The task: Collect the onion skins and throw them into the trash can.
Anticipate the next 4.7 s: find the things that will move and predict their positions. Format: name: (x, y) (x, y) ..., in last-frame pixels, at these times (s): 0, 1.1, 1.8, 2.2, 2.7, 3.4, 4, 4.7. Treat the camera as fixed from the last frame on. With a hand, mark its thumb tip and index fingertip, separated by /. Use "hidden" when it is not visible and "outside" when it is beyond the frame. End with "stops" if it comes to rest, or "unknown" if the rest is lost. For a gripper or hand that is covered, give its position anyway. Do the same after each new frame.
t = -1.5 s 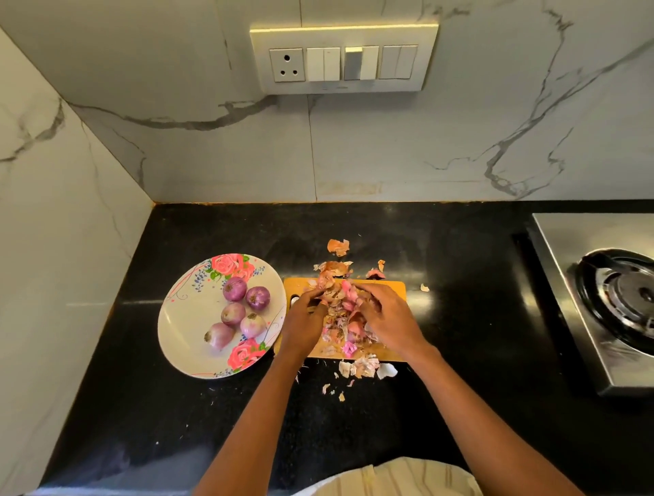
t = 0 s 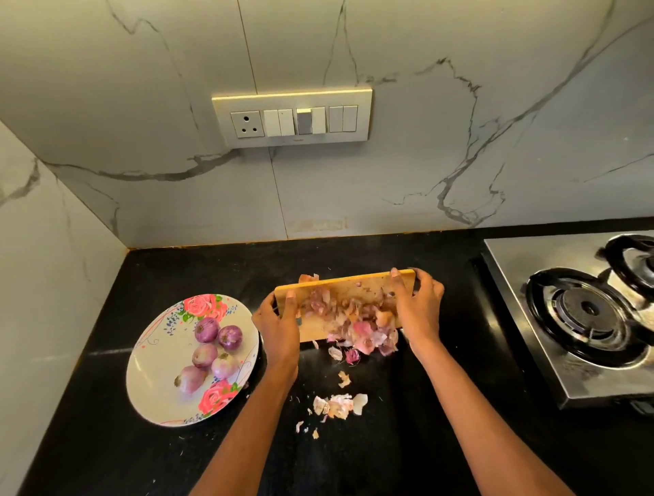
wooden cutting board: (347, 305) (344, 306) (346, 303) (426, 290) (480, 361) (491, 383) (477, 372) (477, 372)
large bunch of onion skins: (355, 322) (347, 363) (347, 363) (347, 363) (347, 363) (347, 363) (325, 371) (311, 370)
left hand: (288, 293)/(279, 292) (281, 289)/(270, 289) (310, 290)/(309, 278) (402, 243)/(402, 223) (479, 395)/(476, 357) (453, 374)/(453, 343) (298, 365)/(290, 343) (294, 381)/(284, 360)
right hand: (396, 271)/(410, 270) (393, 275)/(401, 282) (368, 289)/(370, 278) (460, 276)/(465, 269) (526, 370)/(535, 365) (468, 373)/(478, 350) (336, 349)/(336, 322) (332, 396)/(325, 367)

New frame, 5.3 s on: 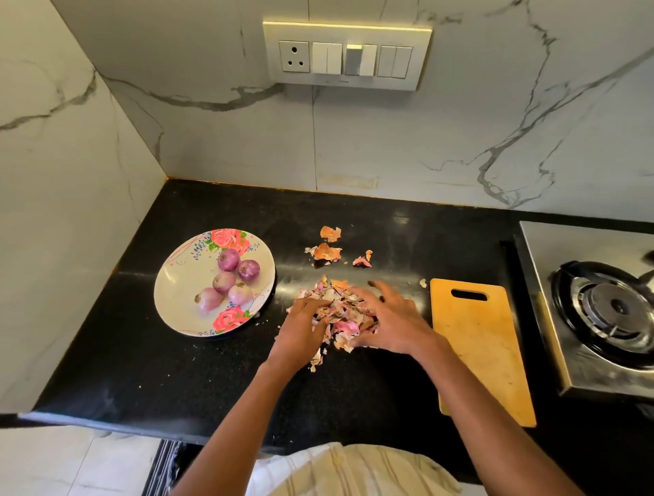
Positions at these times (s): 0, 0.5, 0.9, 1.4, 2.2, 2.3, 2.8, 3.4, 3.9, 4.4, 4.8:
large bunch of onion skins: (337, 315) (329, 318) (338, 317) (324, 322) (326, 303) (329, 300) (352, 282) (329, 281) (130, 379) outside (164, 475)
left hand: (323, 319)/(328, 299) (305, 315)/(307, 298) (304, 316)/(297, 299) (292, 300)/(294, 288) (291, 309)/(292, 298) (292, 309)/(292, 297) (306, 309)/(307, 299) (280, 286)/(291, 275) (61, 420)/(78, 394) outside outside/(155, 488)
right hand: (349, 344)/(351, 285) (353, 334)/(347, 309) (382, 306)/(387, 289) (333, 298)/(333, 279) (335, 326)/(331, 305) (335, 320)/(333, 300) (346, 268)/(351, 292) (319, 262)/(311, 276) (100, 358)/(100, 372) outside (150, 474)/(167, 478)

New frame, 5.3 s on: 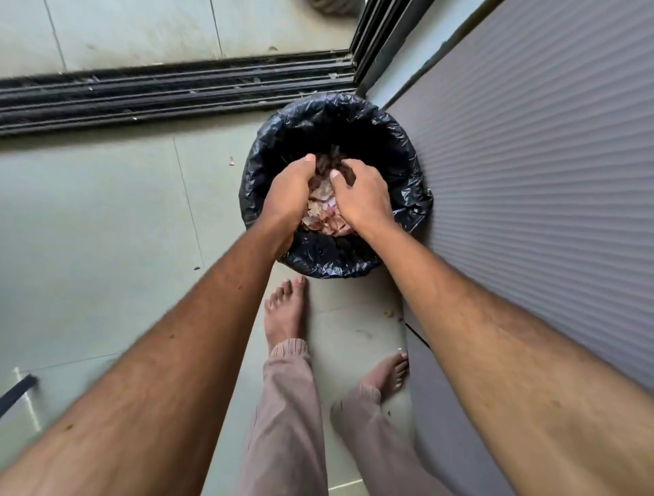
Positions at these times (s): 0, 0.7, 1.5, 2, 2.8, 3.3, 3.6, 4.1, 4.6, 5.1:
large bunch of onion skins: (326, 202) (334, 213) (334, 213) (334, 213) hidden hidden hidden hidden hidden hidden
left hand: (315, 158)/(331, 173) (308, 187)/(307, 180) unknown
right hand: (332, 169)/(339, 163) (326, 193)/(333, 171) unknown

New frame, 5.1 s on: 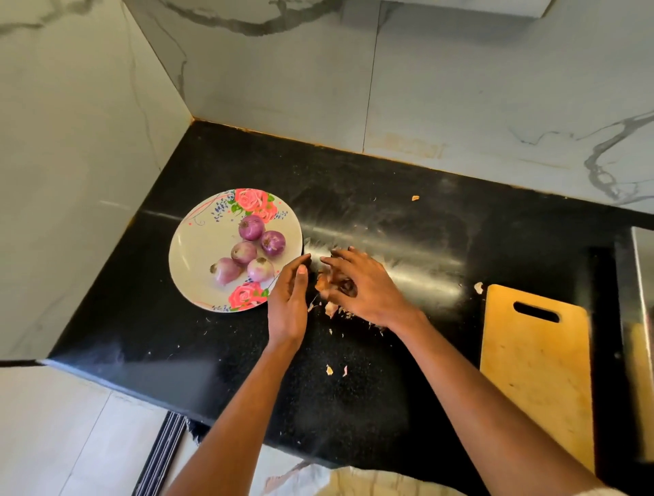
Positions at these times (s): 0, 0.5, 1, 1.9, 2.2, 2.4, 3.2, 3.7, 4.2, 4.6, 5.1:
small bunch of onion skins: (333, 288) (324, 294) (324, 294) (307, 305) (312, 310) (310, 313) (317, 311) (279, 276) outside (11, 482) (156, 431)
left hand: (302, 268)/(308, 256) (297, 282)/(307, 271) (274, 312)/(282, 298) (256, 299)/(265, 291) (246, 294)/(253, 284) (246, 301)/(254, 291) (286, 296)/(294, 286) (229, 299)/(236, 288) outside outside (141, 461)/(148, 448)
right hand: (321, 290)/(324, 255) (323, 298)/(330, 287) (310, 307)/(321, 263) (287, 342)/(290, 297) (287, 322)/(289, 288) (280, 323)/(273, 301) (316, 313)/(320, 302) (263, 280)/(278, 286) outside/(8, 460) outside/(29, 481) (147, 436)/(163, 434)

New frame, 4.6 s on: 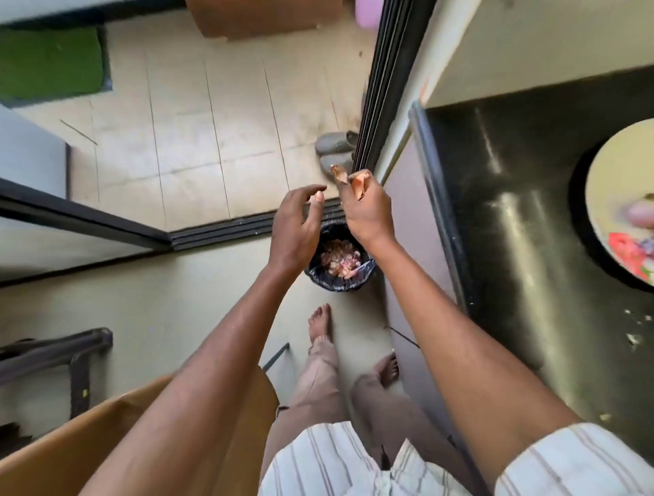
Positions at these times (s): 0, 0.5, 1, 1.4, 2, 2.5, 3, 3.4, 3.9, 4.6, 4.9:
small bunch of onion skins: (356, 183) (341, 236) (342, 254) (338, 271) (338, 271) (338, 271) (338, 271) (338, 271) hidden hidden hidden
left hand: (318, 196)/(322, 190) (321, 241)/(326, 238) (332, 258)/(336, 257) (334, 263)/(334, 260) (329, 254)/(331, 252) (319, 214)/(324, 214) (367, 164)/(378, 167) outside outside outside outside
right hand: (337, 174)/(346, 191) (332, 231)/(338, 242) (338, 252)/(341, 258) (344, 253)/(343, 256) (339, 251)/(337, 251) (333, 207)/(330, 208) (417, 154)/(404, 157) outside outside outside outside

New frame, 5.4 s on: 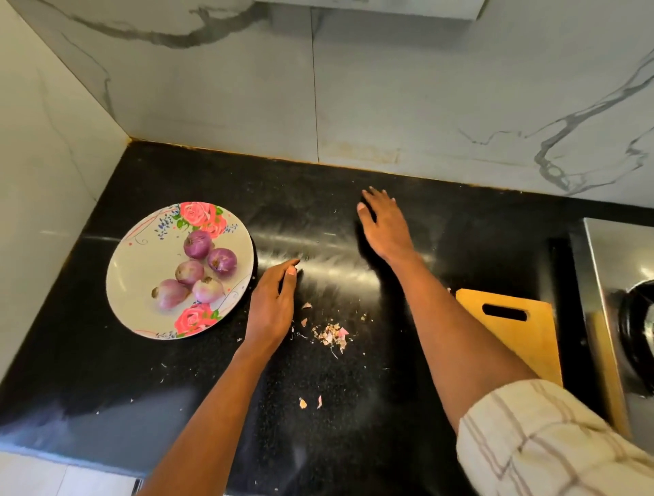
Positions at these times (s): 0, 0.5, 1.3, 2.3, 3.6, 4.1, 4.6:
tiny onion skin scraps: (332, 335) (332, 335) (332, 335) (271, 319) (247, 373) hidden hidden
left hand: (289, 268)/(296, 257) (335, 259)/(335, 246) (371, 245)/(373, 235) (239, 323)/(240, 304) (223, 375)/(233, 353) (178, 406)/(191, 381) (147, 436)/(162, 408)
right hand: (361, 205)/(365, 191) (350, 269)/(348, 251) (349, 291)/(344, 277) (275, 317)/(279, 288) (246, 383)/(247, 350) (209, 386)/(204, 361) (181, 401)/(174, 383)

